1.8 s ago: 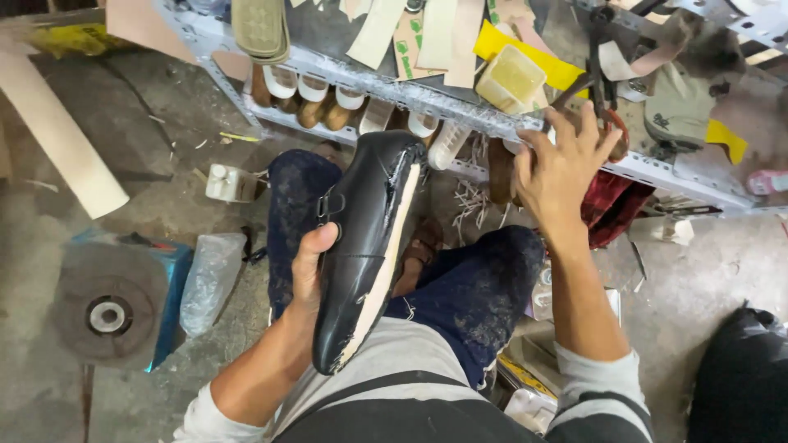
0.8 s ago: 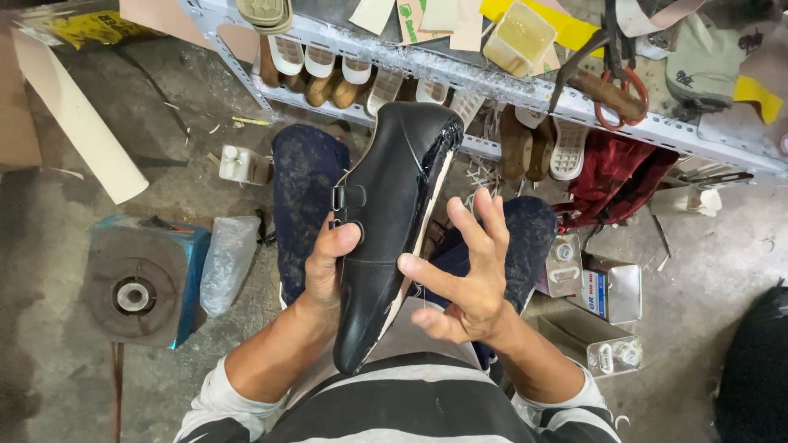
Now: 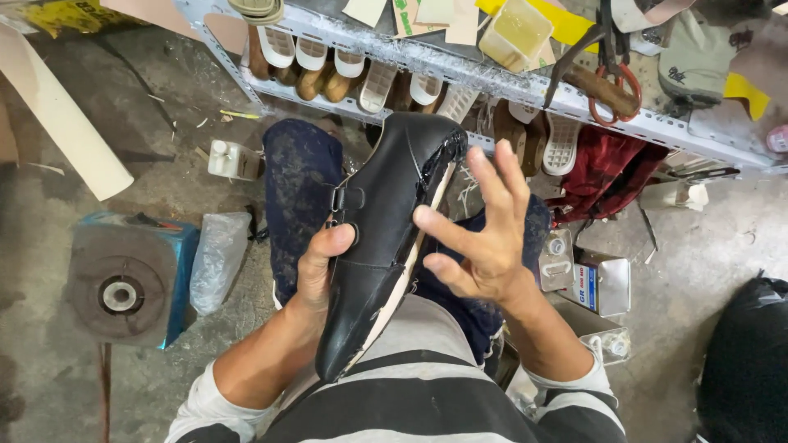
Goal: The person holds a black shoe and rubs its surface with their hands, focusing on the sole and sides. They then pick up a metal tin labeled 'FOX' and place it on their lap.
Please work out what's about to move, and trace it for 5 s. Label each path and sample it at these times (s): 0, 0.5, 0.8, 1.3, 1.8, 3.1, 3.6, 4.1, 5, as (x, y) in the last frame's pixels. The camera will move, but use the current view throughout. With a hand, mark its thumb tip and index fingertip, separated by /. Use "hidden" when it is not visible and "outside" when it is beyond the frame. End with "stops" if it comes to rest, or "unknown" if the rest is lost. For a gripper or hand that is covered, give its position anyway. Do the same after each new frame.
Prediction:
black leather monk-strap shoe: (388, 237) (389, 242) (386, 241) (382, 239) (378, 238) (374, 234) (371, 234) (372, 232) (369, 240)
left hand: (361, 238)/(373, 212) (359, 237)/(392, 204) (359, 239)/(387, 187) (357, 243)/(379, 165) (351, 247)/(372, 165) (343, 255)/(363, 170) (349, 232)/(372, 169) (348, 237)/(370, 165) (345, 236)/(366, 177)
right hand: (430, 263)/(416, 217) (448, 254)/(430, 205) (450, 252)/(427, 205) (441, 254)/(429, 205) (442, 250)/(429, 204) (469, 212)/(462, 168) (447, 198)/(478, 160) (426, 240)/(416, 203) (439, 218)/(440, 200)

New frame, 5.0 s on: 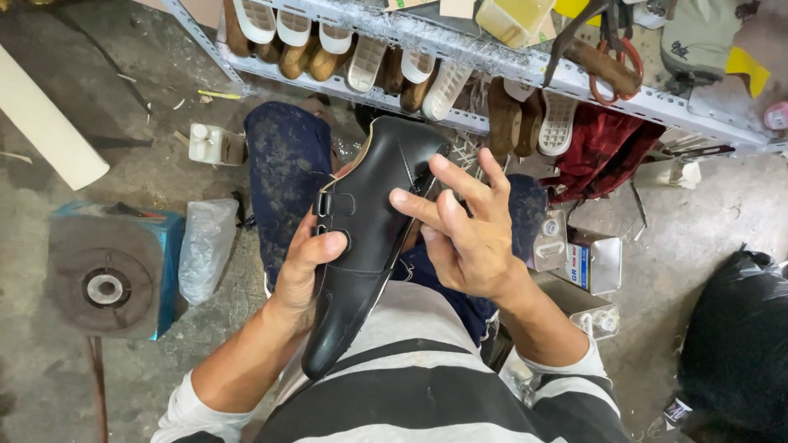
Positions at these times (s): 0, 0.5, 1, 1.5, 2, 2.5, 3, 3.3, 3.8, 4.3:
black leather monk-strap shoe: (367, 237) (359, 217) (342, 184) (346, 188) (348, 174) (386, 214) (406, 239) (403, 235) (391, 229) (387, 224)
left hand: (342, 237)/(362, 168) (331, 197)/(368, 187) (307, 178)/(343, 153) (309, 167)/(372, 167) (309, 168)/(369, 166) (347, 207)/(397, 214) (380, 244)/(385, 216) (385, 248)/(392, 216) (369, 217)/(371, 201) (372, 202)/(364, 195)
right hand: (441, 213)/(446, 199) (430, 261)/(478, 206) (513, 111)/(593, 60) (509, 42)/outside (526, 78)/(529, 70) (397, 349)/(384, 300) (438, 326)/(417, 272) (427, 323)/(413, 270) (428, 364)/(402, 319) (434, 366)/(409, 323)

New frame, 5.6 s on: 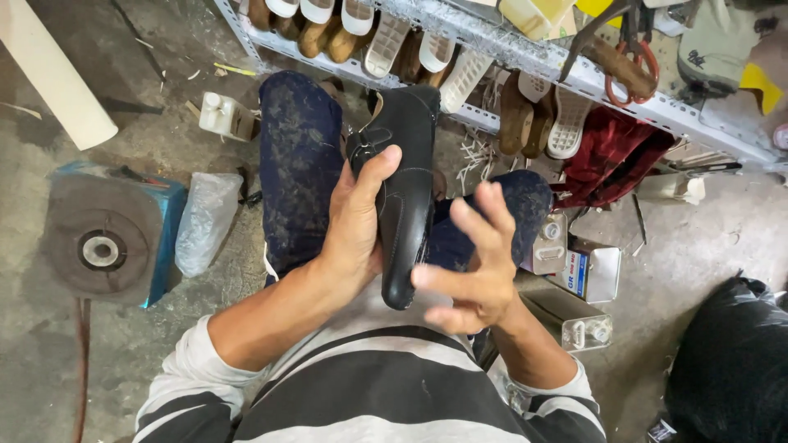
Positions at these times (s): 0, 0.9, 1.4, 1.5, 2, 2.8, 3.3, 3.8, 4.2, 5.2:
black leather monk-strap shoe: (401, 191) (404, 222) (402, 233) (402, 234) (401, 236) (394, 183) (392, 181) (414, 208) (411, 216) (408, 216)
left hand: (404, 147)/(391, 147) (400, 173)/(393, 195) (395, 183)/(393, 209) (394, 182)/(392, 208) (391, 186)/(388, 211) (377, 148)/(400, 170) (378, 140)/(404, 159) (406, 167)/(394, 186) (407, 180)/(395, 196) (401, 180)/(392, 199)
right hand: (428, 320)/(414, 279) (423, 294)/(416, 252) (421, 308)/(411, 268) (419, 306)/(409, 271) (420, 295)/(412, 276) (533, 45)/(565, 5) (544, 56)/outside (419, 269)/(425, 222) (424, 262)/(422, 236) (423, 267)/(415, 250)

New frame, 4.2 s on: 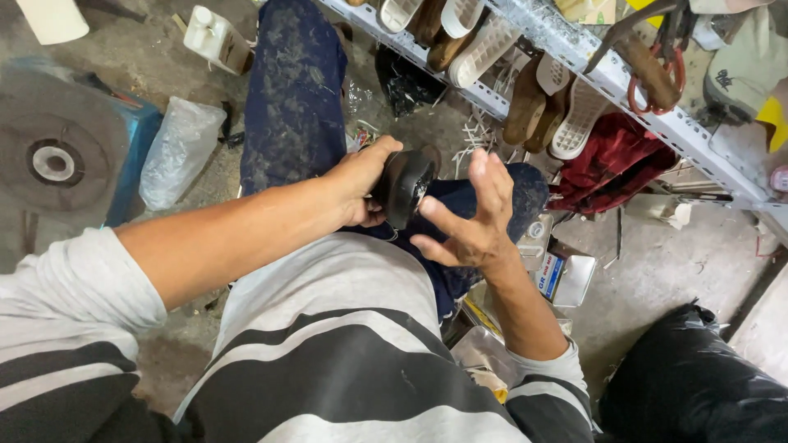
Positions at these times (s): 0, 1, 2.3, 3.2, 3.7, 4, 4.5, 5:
left hand: (408, 147)/(390, 164) (401, 145)/(387, 165) (397, 151)/(378, 173) (391, 152)/(372, 172) (390, 146)/(359, 166) (392, 140)/(358, 153) (391, 133)/(353, 131) (388, 138)/(355, 124)
right hand: (410, 237)/(414, 209) (409, 242)/(404, 222) (421, 252)/(423, 213) (410, 260)/(411, 218) (421, 255)/(422, 213) (415, 252)/(415, 204) (433, 232)/(429, 198) (424, 275)/(420, 232)

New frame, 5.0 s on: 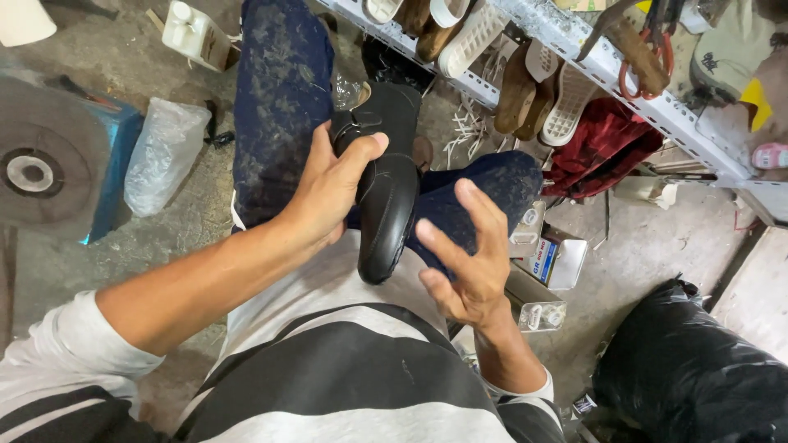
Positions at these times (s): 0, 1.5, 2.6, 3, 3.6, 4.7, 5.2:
black leather monk-strap shoe: (385, 181) (386, 125) (397, 141) (395, 140) (366, 139) (373, 131) (372, 96)
left hand: (382, 135)/(346, 121) (369, 98)/(390, 114) (376, 105)/(398, 111) (378, 114)/(393, 112) (357, 90)/(395, 109) (352, 78)/(410, 99) (331, 50)/(396, 64)
right hand: (427, 274)/(421, 230) (488, 197)/(522, 172) (436, 242)/(441, 189) (471, 215)/(463, 167) outside (424, 168)/(431, 99) (383, 211)/(364, 163)

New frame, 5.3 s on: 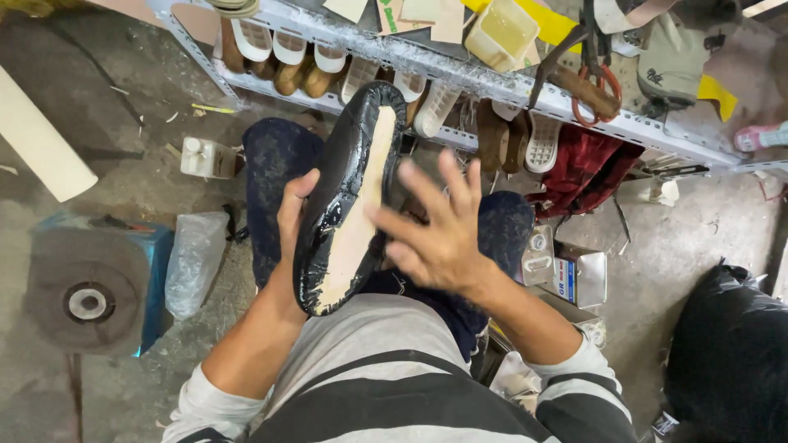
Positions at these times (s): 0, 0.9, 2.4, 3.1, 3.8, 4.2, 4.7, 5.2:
black leather monk-strap shoe: (350, 201) (341, 193) (361, 220) (364, 235) (361, 260) (354, 262) (344, 224) (335, 212)
left hand: (320, 176)/(368, 175) (314, 166)/(359, 169) (329, 194)/(369, 213) (330, 211)/(376, 225) (330, 236)/(377, 231) (323, 231)/(374, 238) (319, 211)/(367, 219) (307, 193)/(356, 200)
right hand: (387, 251)/(366, 215) (493, 51)/(511, 38) (377, 323)/(352, 267) (447, 314)/(394, 292) (444, 231)/(426, 167) (448, 243)/(414, 192) (390, 281)/(376, 221) (370, 358)/(349, 310)

